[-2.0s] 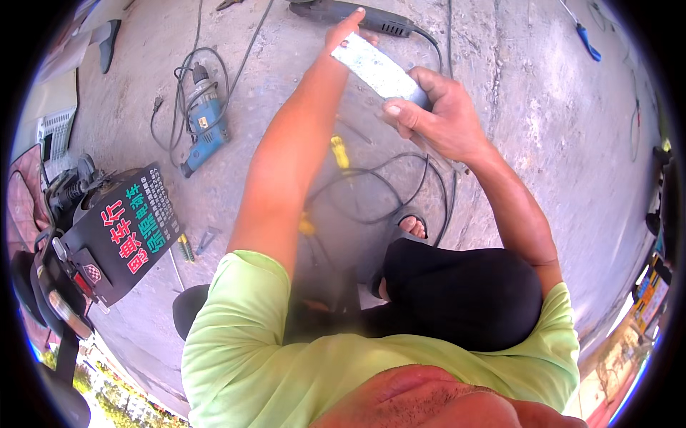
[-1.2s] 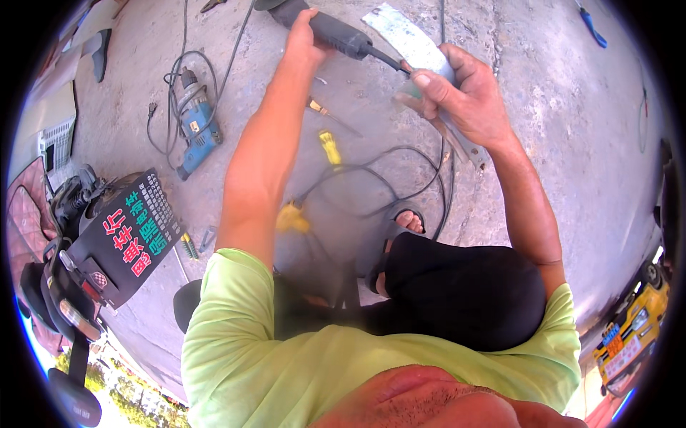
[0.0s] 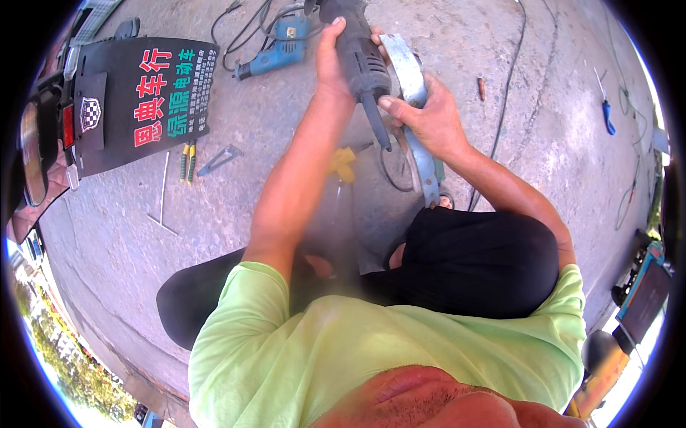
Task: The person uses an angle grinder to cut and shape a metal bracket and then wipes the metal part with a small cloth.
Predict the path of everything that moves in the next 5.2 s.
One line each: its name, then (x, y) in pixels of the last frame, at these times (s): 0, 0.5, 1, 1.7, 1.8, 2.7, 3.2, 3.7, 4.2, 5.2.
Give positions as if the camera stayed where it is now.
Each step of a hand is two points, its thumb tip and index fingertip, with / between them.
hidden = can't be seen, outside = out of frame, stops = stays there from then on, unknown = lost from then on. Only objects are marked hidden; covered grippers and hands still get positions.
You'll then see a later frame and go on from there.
dark grey angle grinder: (354, 41) (297, 63) (283, 105) (292, 110) (283, 109) (236, 155) (244, 160) (260, 144) (253, 138) (244, 149)
curved metal bracket: (416, 116) (416, 123) (405, 146) (406, 141) (407, 137) (410, 110) (414, 74) (414, 74) (414, 74) (391, 74)
small shiny metal piece: hidden (319, 117) (319, 117) (319, 117) (319, 117) (319, 117) (319, 117) (319, 117) (310, 116) (366, 94)
left hand: (338, 19)/(369, 26) (303, 42)/(315, 54) (293, 109)/(293, 109) (300, 111)/(300, 109) (290, 108)/(290, 107) (236, 172)/(239, 163) (246, 170)/(250, 161) (261, 155)/(265, 149) (255, 148)/(260, 143) (243, 158)/(250, 153)
right hand: (383, 99)/(396, 84) (387, 115)/(396, 103) (366, 139)/(375, 128) (371, 134)/(377, 126) (379, 134)/(385, 127) (372, 110)/(376, 88) (367, 107)/(362, 80) (354, 119)/(352, 103) (334, 115)/(333, 106) (393, 96)/(393, 90)

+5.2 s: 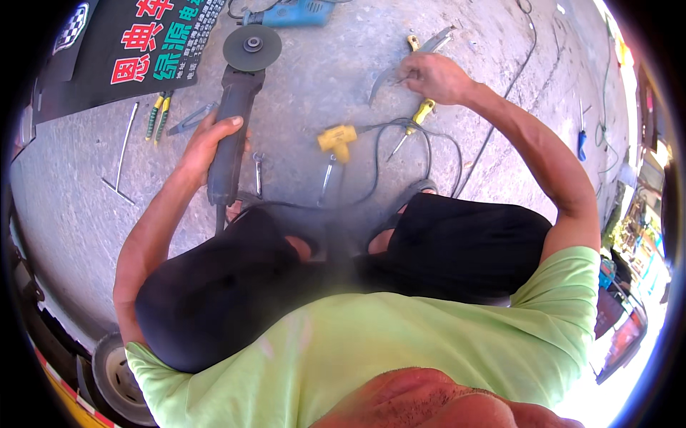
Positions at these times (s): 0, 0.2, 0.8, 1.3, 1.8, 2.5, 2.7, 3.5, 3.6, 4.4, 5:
curved metal bracket: (411, 62) (409, 64) (415, 103) (393, 109) (395, 112) (387, 113) (385, 113) (378, 102) stops
small shiny metal piece: (401, 77) (387, 71) (359, 59) (340, 68) (348, 71) (341, 83) (336, 89) (322, 68) (321, 66) (342, 52) (331, 74)
left hand: (238, 117)/(241, 113) (243, 116)/(244, 113) (243, 118)/(247, 113) (248, 111)/(250, 108) (251, 113)/(253, 108) (250, 113)/(253, 109) (248, 112)/(251, 107) stops
right hand: (409, 84)/(409, 78) (406, 84)/(404, 79) (377, 62)/(380, 57) (355, 68)/(358, 57) (363, 75)/(375, 66) (346, 95)/(345, 82) (338, 102)/(339, 89) (339, 83)/(333, 60) (337, 81)/(332, 59) (343, 37)/(335, 49) (328, 76)/(321, 69)

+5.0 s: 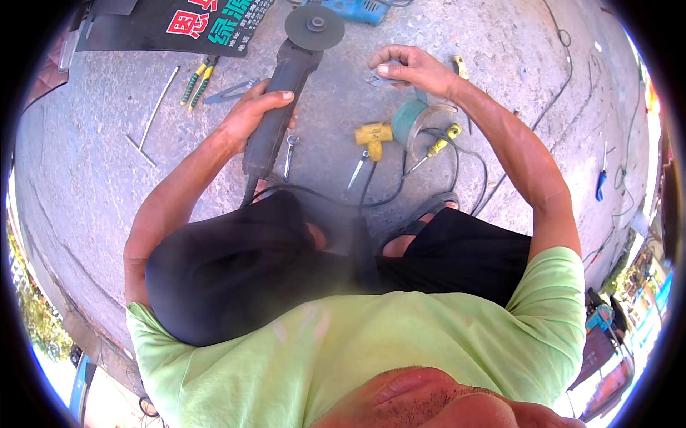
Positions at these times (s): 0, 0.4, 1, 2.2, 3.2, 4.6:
dark grey angle grinder: (285, 85) (285, 83) (308, 71) (314, 74) (311, 74) (307, 72)
curved metal bracket: (417, 109) (418, 112) (405, 127) (396, 133) (392, 131) (391, 129)
small shiny metal piece: (388, 67) (390, 75) (344, 86) (345, 93) (339, 95) (337, 88)
left hand: (290, 94)/(291, 91) (290, 93)/(291, 90) (313, 74)/(318, 73) (321, 77)/(328, 74) (314, 73)/(324, 71) (306, 68)/(322, 62)
right hand: (377, 73)/(370, 66) (377, 89)/(371, 72) (333, 95)/(350, 77) (356, 92)/(370, 97) (339, 90)/(357, 95) (335, 81)/(358, 89)

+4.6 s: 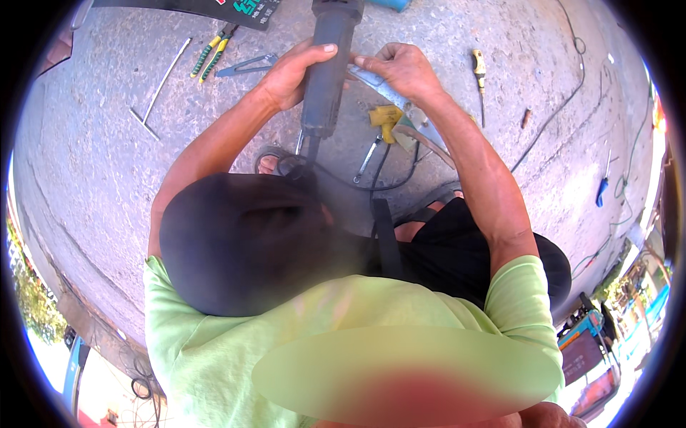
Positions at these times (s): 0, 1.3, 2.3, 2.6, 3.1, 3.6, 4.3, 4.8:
dark grey angle grinder: (330, 49) (331, 54) (304, 55) (304, 70) (308, 79) stops
curved metal bracket: (411, 113) (403, 117) (421, 117) (420, 114) (424, 118) stops
left hand: (331, 45)/(346, 41) (341, 57)/(337, 46) (316, 61)/(308, 49) (307, 96)/(291, 65) (311, 107)/(287, 69) (312, 111)/(291, 70) stops
right hand: (358, 62)/(378, 72) (359, 64)/(372, 72) (383, 103)/(388, 101) (385, 99)/(391, 96) (387, 95)/(390, 86) (384, 93)/(394, 90) stops

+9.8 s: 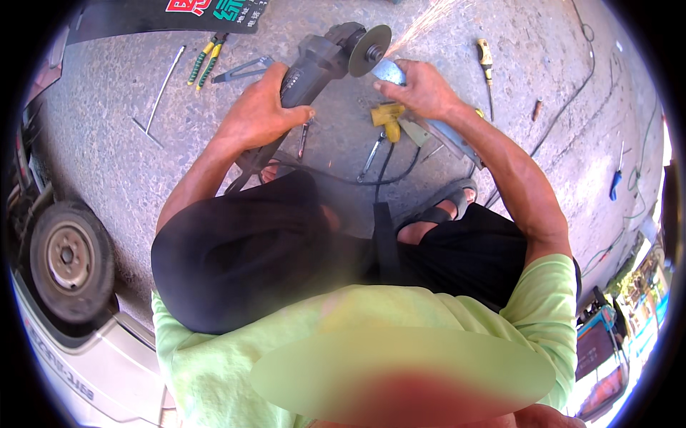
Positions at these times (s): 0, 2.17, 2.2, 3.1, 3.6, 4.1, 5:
dark grey angle grinder: (304, 78) (297, 80) (295, 80) (288, 77) (284, 73) stops
curved metal bracket: (427, 113) (431, 115) (434, 113) (444, 97) (434, 93) stops
left hand: (309, 111)/(285, 83) (306, 108)/(280, 77) (304, 105)/(277, 75) (294, 94)/(285, 84) (288, 83)/(289, 80) (277, 92)/(269, 88) (274, 104)/(253, 77)
right hand: (376, 85)/(390, 78) (382, 89)/(404, 81) (385, 88)/(408, 81) (440, 81)/(442, 67) (436, 79)/(438, 68) (433, 77)/(438, 71) (430, 78)/(436, 74)

